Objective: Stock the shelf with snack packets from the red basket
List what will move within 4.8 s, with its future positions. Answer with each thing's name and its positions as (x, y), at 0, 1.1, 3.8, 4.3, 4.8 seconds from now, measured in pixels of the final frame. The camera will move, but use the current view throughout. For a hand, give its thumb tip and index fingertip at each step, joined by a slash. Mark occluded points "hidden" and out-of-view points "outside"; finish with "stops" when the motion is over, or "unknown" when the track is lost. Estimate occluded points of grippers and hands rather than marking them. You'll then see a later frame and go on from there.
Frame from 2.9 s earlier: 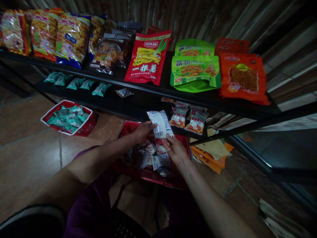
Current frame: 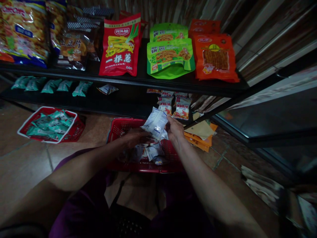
white and orange snack packet: (156, 124) (150, 110) (141, 128) (144, 124) (144, 124)
left hand: (150, 134)/(151, 135) (132, 112)/(133, 110) unknown
right hand: (167, 114)/(168, 117) (156, 122)/(155, 117) (140, 137)/(141, 121) (147, 128)/(146, 122) (147, 127)/(147, 126)

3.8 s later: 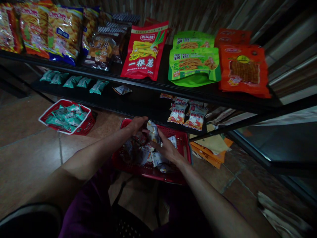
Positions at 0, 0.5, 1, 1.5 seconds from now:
white and orange snack packet: (154, 132) (157, 129) (156, 129) (155, 125)
right hand: (151, 141)/(153, 126) (160, 134)/(158, 128) (160, 133)/(159, 131) (159, 131)/(159, 129)

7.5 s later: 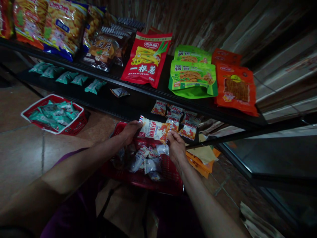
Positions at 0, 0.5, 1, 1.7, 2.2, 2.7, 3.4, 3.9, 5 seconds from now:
white and orange snack packet: (154, 130) (148, 131) (141, 138) (152, 130) (150, 130) (149, 129) (150, 135) (153, 139) (158, 136)
left hand: (143, 124)/(143, 126) (138, 119)/(138, 120) (141, 120)/(139, 120) (143, 118)/(145, 120) (142, 117)/(143, 119) (143, 118)/(144, 119) (146, 121)/(146, 124) (151, 126)/(145, 132) (153, 139)/(153, 133)
right hand: (168, 132)/(169, 131) (157, 139)/(158, 143) (144, 154)/(146, 153) (153, 146)/(156, 146) (150, 147)/(153, 147) (149, 146)/(152, 145) (165, 133)/(159, 134) (164, 132)/(163, 132) (168, 131)/(165, 130)

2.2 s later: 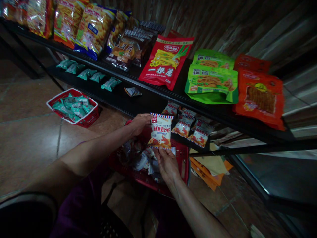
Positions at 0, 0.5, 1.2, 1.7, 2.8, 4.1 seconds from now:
white and orange snack packet: (161, 131) (160, 130) (160, 136) (163, 139) (168, 137) (166, 128)
left hand: (154, 117)/(155, 119) (155, 118)/(156, 119) (157, 122)/(158, 124) (163, 126)/(156, 132) (163, 140)/(164, 134) (163, 128)/(161, 130)
right hand: (159, 146)/(162, 147) (159, 146)/(161, 146) (176, 136)/(170, 136) (175, 135)/(173, 135) (179, 134)/(176, 132) (169, 136)/(173, 131)

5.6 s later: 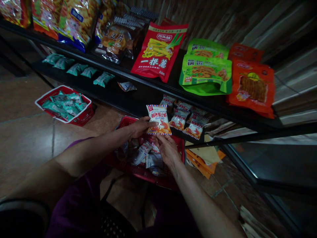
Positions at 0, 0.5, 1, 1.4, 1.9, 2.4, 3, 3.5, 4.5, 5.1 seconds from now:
white and orange snack packet: (158, 120) (160, 124) (161, 124) (160, 126) (158, 126) (158, 126) (159, 123) (159, 127) (164, 141) (165, 137)
left hand: (160, 124)/(159, 121) (159, 130)/(160, 124) (162, 130)/(161, 126) (161, 123)/(160, 126) (158, 122)/(159, 125) (158, 122)/(159, 124) (154, 120)/(154, 120) (160, 132)/(162, 127) (159, 147)/(164, 142) (156, 142)/(162, 136)
right hand: (156, 133)/(160, 136) (167, 127)/(165, 127) (166, 129)/(166, 129) (163, 131)/(164, 128) (162, 130)/(162, 128) (163, 131)/(163, 129) (161, 132)/(162, 126) (172, 131)/(169, 126) (175, 128)/(173, 129) (178, 126)/(176, 127)

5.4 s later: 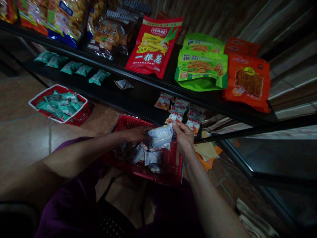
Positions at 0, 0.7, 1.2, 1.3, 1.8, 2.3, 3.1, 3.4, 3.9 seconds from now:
white and orange snack packet: (160, 136) (162, 137) (162, 141) (161, 142) (160, 128) (161, 128) (157, 121) (155, 120) (154, 119)
left hand: (152, 140)/(158, 134) (149, 143)/(161, 135) (156, 143)/(162, 138) (156, 144)/(161, 140) (152, 133)/(156, 127) (152, 135)/(158, 130) (151, 127)/(156, 122) (150, 126)/(155, 122) (150, 124)/(154, 120)
right hand: (173, 122)/(172, 124) (175, 122)/(174, 124) (172, 123)/(171, 125) (170, 123)/(169, 125) (175, 125)/(174, 124) (177, 122)/(176, 123) (161, 129)/(163, 123) (160, 131)/(164, 121) (159, 133)/(164, 120)

